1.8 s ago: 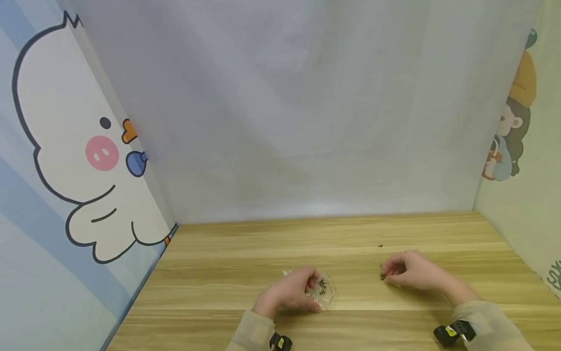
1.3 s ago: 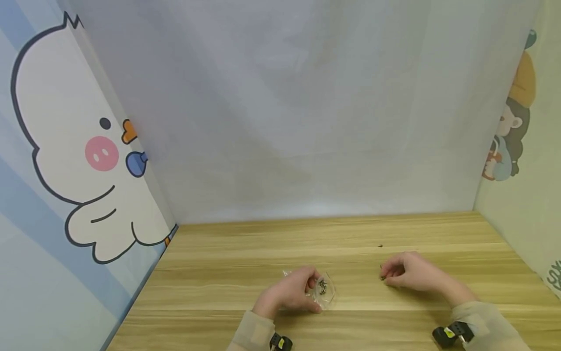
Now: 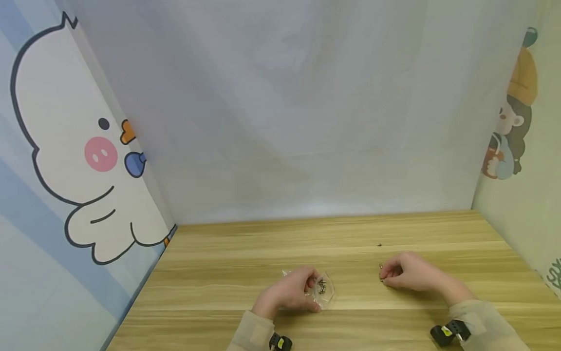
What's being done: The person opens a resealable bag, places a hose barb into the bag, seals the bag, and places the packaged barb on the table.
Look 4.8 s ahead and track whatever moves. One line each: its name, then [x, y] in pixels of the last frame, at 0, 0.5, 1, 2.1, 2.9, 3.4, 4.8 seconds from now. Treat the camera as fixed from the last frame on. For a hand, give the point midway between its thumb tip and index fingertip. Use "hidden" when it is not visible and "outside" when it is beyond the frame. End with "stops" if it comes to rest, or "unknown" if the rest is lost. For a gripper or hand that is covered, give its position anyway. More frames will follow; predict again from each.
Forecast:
small dark metal hose barb: [382, 281] [382, 282] [381, 279] [346, 280] [324, 283] hidden hidden
right hand: [373, 276] [374, 276] [373, 274] [341, 276] [321, 279] [319, 279] [364, 255]

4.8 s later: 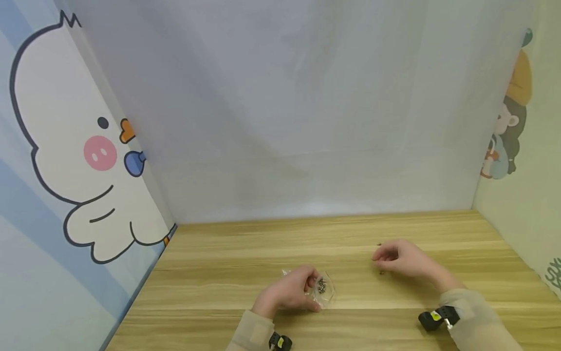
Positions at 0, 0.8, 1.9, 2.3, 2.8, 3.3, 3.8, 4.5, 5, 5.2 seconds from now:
small dark metal hose barb: [381, 273] [381, 273] [380, 271] [380, 271] [376, 269] [353, 278] [332, 279] [324, 283] hidden hidden
right hand: [365, 258] [370, 267] [371, 268] [371, 267] [367, 266] [346, 274] [328, 276] [320, 278] stops

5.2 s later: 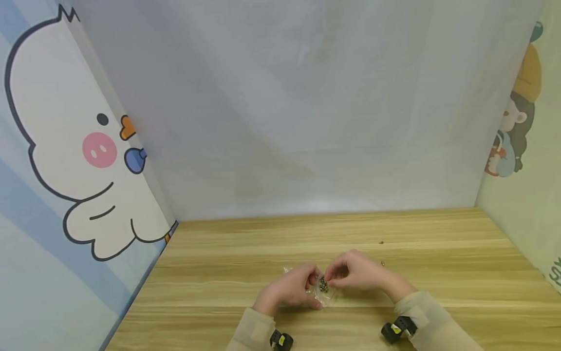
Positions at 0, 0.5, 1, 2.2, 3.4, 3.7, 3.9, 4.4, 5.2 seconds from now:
small silver metal hose barb: [383, 263] [383, 263] [383, 263] [383, 263] [382, 264] [382, 265] [382, 265] [381, 265] [357, 274]
right hand: [322, 278] [329, 272] [356, 263] [372, 258] [373, 260] [373, 260] [373, 260] [372, 260] [349, 268]

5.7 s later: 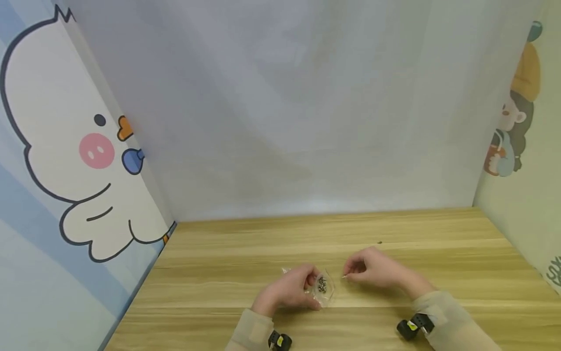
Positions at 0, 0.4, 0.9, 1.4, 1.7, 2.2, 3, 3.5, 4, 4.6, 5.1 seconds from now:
small silver metal hose barb: [344, 277] [336, 278] [326, 282] hidden hidden hidden hidden hidden hidden hidden hidden
right hand: [338, 272] [331, 273] [322, 277] [321, 279] [322, 279] [332, 269] [367, 240] stops

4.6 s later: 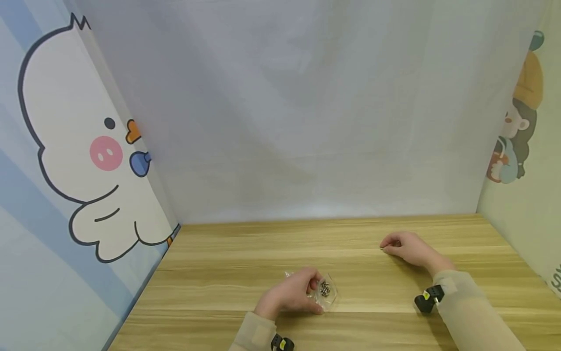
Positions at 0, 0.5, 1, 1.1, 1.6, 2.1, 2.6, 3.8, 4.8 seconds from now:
small dark metal hose barb: [382, 248] [383, 249] [373, 256] [370, 257] [356, 265] [336, 282] [328, 291] hidden hidden
right hand: [373, 244] [373, 244] [364, 252] [362, 254] [349, 261] [332, 277] [324, 287] [328, 299] [323, 305]

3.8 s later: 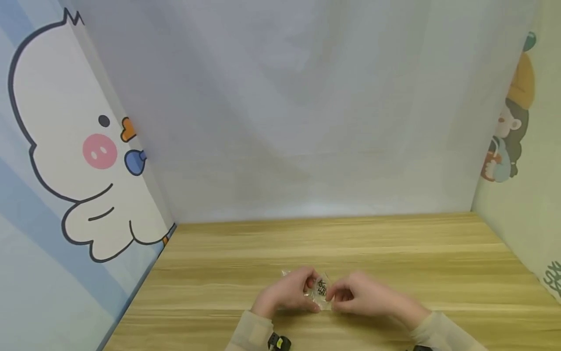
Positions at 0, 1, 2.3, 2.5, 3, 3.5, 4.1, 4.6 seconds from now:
clear resealable plastic bag: [319, 291] [318, 291] [318, 291] [324, 284] [331, 277] [333, 270] [338, 261] [338, 261]
left hand: [313, 290] [313, 291] [315, 277] [315, 267] [324, 250] [320, 244] [318, 237] [316, 235]
right hand: [325, 297] [320, 303] [332, 289] [338, 279] [345, 263] [347, 245] [352, 238] [352, 239]

